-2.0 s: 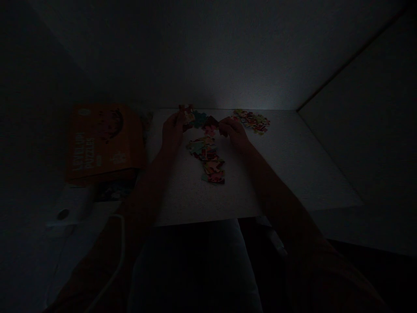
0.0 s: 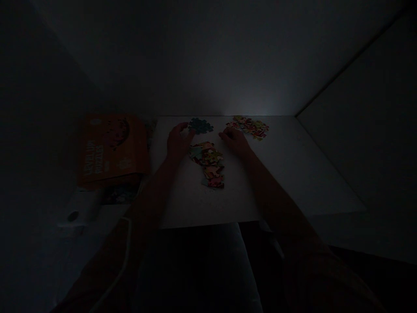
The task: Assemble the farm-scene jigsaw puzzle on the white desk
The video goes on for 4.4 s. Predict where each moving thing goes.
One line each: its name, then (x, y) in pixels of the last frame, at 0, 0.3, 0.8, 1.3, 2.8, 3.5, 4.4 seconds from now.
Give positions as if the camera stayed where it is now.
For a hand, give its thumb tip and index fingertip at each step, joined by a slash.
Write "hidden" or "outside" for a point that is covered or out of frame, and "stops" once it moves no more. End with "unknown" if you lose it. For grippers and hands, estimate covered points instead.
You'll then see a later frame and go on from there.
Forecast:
blue-backed puzzle piece: hidden hidden hidden hidden (207, 132) (253, 123) (268, 120)
red and orange puzzle piece: (201, 126) (201, 125) (206, 125) (194, 116) (197, 130) (189, 129) (199, 130)
left hand: (193, 131)/(189, 125) (207, 132)/(193, 119) (208, 131)/(204, 128) (199, 120)/(197, 123) (205, 131)/(201, 133) (193, 125)/(191, 127) (200, 125)/(197, 127)
right hand: (217, 133)/(224, 139) (217, 133)/(222, 138) (216, 134)/(220, 138) (216, 134)/(219, 139) (210, 128)/(214, 133) (242, 116)/(246, 120) (224, 124)/(227, 127)

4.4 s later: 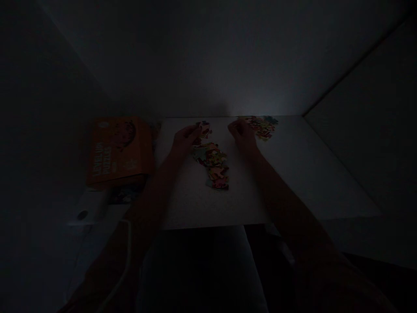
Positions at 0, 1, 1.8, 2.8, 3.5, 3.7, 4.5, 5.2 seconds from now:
pile of colorful puzzle pieces: (212, 159) (212, 159) (212, 159) (202, 162) (211, 164) stops
red and orange puzzle piece: (203, 131) (213, 155) hidden hidden hidden hidden hidden hidden
left hand: (204, 126)/(201, 129) (193, 131)/(193, 130) (202, 130)/(200, 124) (200, 184)/(189, 165) (199, 183)/(196, 167) (199, 183)/(202, 171) (197, 183)/(195, 168) (200, 180)/(189, 165)
right hand: (228, 125)/(231, 128) (220, 131)/(227, 138) (221, 132)/(225, 138) (210, 172)/(206, 157) (234, 170)/(241, 156) (232, 166)/(248, 152) (231, 166)/(245, 149) (230, 164)/(243, 146)

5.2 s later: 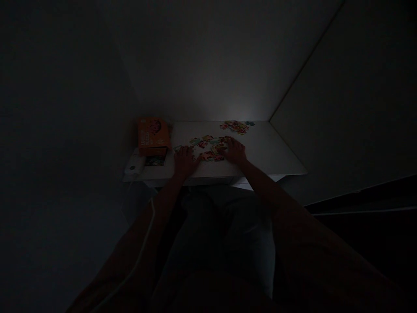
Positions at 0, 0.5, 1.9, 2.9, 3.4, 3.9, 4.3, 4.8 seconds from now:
pink edge puzzle piece: (217, 157) (217, 157) (217, 157) (217, 157) (217, 157) (217, 157) (218, 159) (226, 161)
left hand: (199, 156)/(192, 149) (200, 156)/(193, 148) (205, 162)/(211, 153) (206, 162)/(207, 155) (204, 159)/(202, 152) (206, 160)/(204, 149) (207, 163)/(210, 154) (201, 152)/(197, 145)
right hand: (219, 148)/(227, 138) (219, 146)/(226, 137) (227, 139)/(230, 136) (241, 144)/(243, 143) (229, 148)/(227, 144) (226, 152)/(223, 148) (215, 152)/(213, 145) (222, 153)/(221, 148)

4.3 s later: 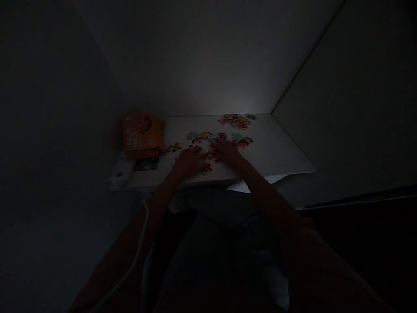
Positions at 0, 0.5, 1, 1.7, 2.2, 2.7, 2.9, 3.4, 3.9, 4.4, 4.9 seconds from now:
pink edge puzzle piece: (218, 159) (226, 161) (229, 161) stops
left hand: (206, 164)/(208, 153) (199, 152)/(193, 143) (202, 147)/(200, 141) (202, 149)/(200, 144) (197, 146)/(195, 143) (198, 151)/(186, 145) (201, 154)/(191, 144) (198, 151)/(184, 144) (197, 150)/(183, 144) (198, 150)/(185, 144) (205, 158)/(196, 143)
right hand: (214, 151)/(211, 143) (221, 151)/(221, 146) (210, 145)/(211, 139) (215, 151)/(215, 144) (214, 154)/(213, 145) (233, 144)/(242, 137) (235, 145)/(242, 138) (240, 145)/(239, 139) (239, 145)/(243, 139) (233, 147)/(239, 140) (226, 149)/(230, 139)

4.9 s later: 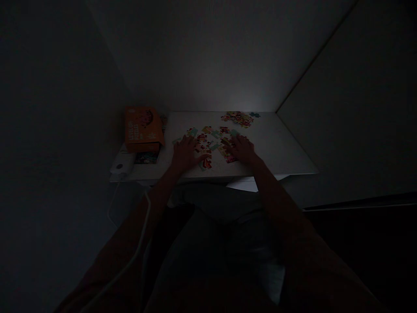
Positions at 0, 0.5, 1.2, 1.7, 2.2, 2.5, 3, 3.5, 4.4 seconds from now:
pile of colorful puzzle pieces: (210, 143) (209, 140) (206, 139) (206, 138) (206, 138) (205, 138) (206, 137) stops
pink edge puzzle piece: (231, 159) (224, 161) (223, 163) (223, 162) (223, 160) (222, 160) (220, 157) (218, 156) (216, 155)
right hand: (227, 146)/(231, 137) (218, 148)/(221, 139) (213, 143)/(215, 136) (215, 162)/(218, 139) (218, 155)/(221, 139) (219, 157)/(222, 140) (217, 154)/(221, 139) (215, 153)/(219, 137) (213, 151)/(218, 137)

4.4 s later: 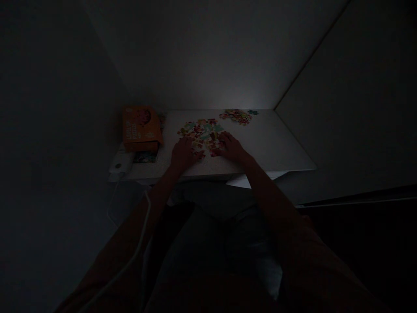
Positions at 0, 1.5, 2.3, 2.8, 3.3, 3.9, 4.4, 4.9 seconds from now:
pink edge puzzle piece: (215, 153) (217, 154) (209, 158) (208, 163) (208, 163) (209, 163) stops
dark red and pink puzzle piece: hidden hidden hidden hidden (189, 148) (194, 149) (198, 161) (199, 161)
yellow patterned puzzle piece: hidden hidden hidden (224, 140) (225, 142) (212, 142) hidden hidden
left hand: (201, 151)/(195, 140) (201, 163)/(199, 153) (193, 156)/(195, 151) (202, 161)/(193, 148) (199, 156)/(192, 145) (195, 150)/(191, 147) (199, 159)/(197, 154) (198, 160)/(194, 158)
right hand: (212, 150)/(217, 135) (216, 156)/(218, 138) (208, 163)/(210, 155) (224, 148)/(227, 141) (222, 149)/(223, 144) (204, 162)/(205, 151) (208, 165)/(210, 158) (209, 166)/(210, 158)

